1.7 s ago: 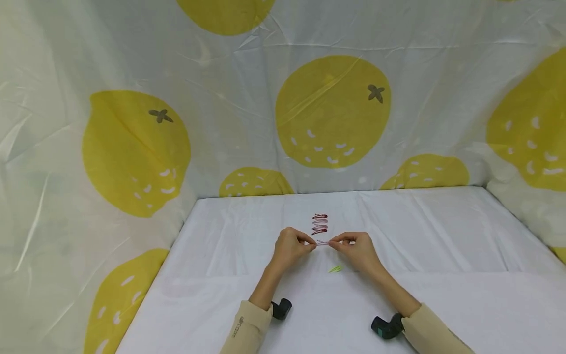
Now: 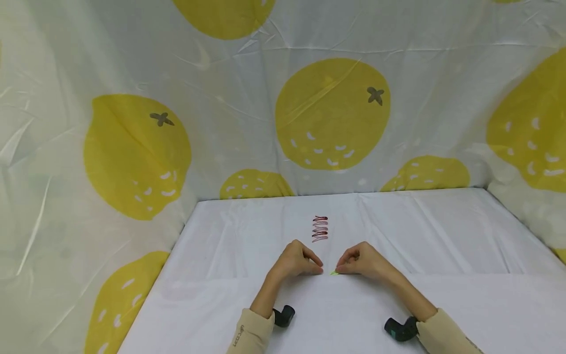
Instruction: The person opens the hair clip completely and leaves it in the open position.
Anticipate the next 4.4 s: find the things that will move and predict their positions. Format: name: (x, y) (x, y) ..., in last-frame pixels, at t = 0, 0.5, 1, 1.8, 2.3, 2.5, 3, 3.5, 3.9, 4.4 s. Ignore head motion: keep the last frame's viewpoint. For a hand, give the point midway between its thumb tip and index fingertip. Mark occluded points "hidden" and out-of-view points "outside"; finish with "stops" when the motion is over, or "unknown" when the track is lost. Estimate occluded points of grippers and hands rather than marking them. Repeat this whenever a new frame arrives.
light green hair clip: (334, 272) (332, 264) (326, 255) (327, 249) (331, 252) (328, 250) (326, 250) (325, 251) (323, 250) (320, 245)
left hand: (316, 270) (320, 265) (317, 259) (320, 251) (321, 255) (319, 252) (317, 253) (316, 254) (313, 253) (308, 247)
right hand: (333, 270) (332, 267) (327, 258) (328, 252) (328, 255) (326, 251) (325, 251) (325, 254) (323, 253) (322, 246)

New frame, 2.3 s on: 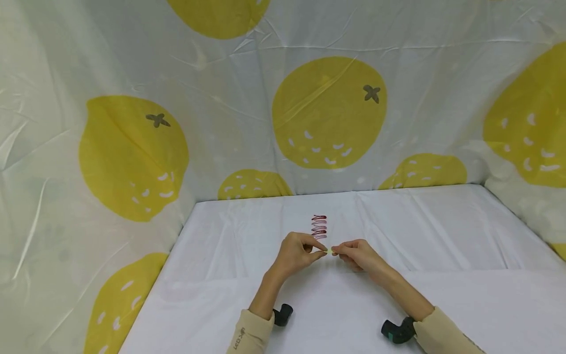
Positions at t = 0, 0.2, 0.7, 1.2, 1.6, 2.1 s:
light green hair clip: (330, 251) (327, 249) (325, 249) (324, 250) (322, 249) (319, 244)
left hand: (320, 253) (318, 251) (316, 252) (315, 253) (312, 252) (307, 246)

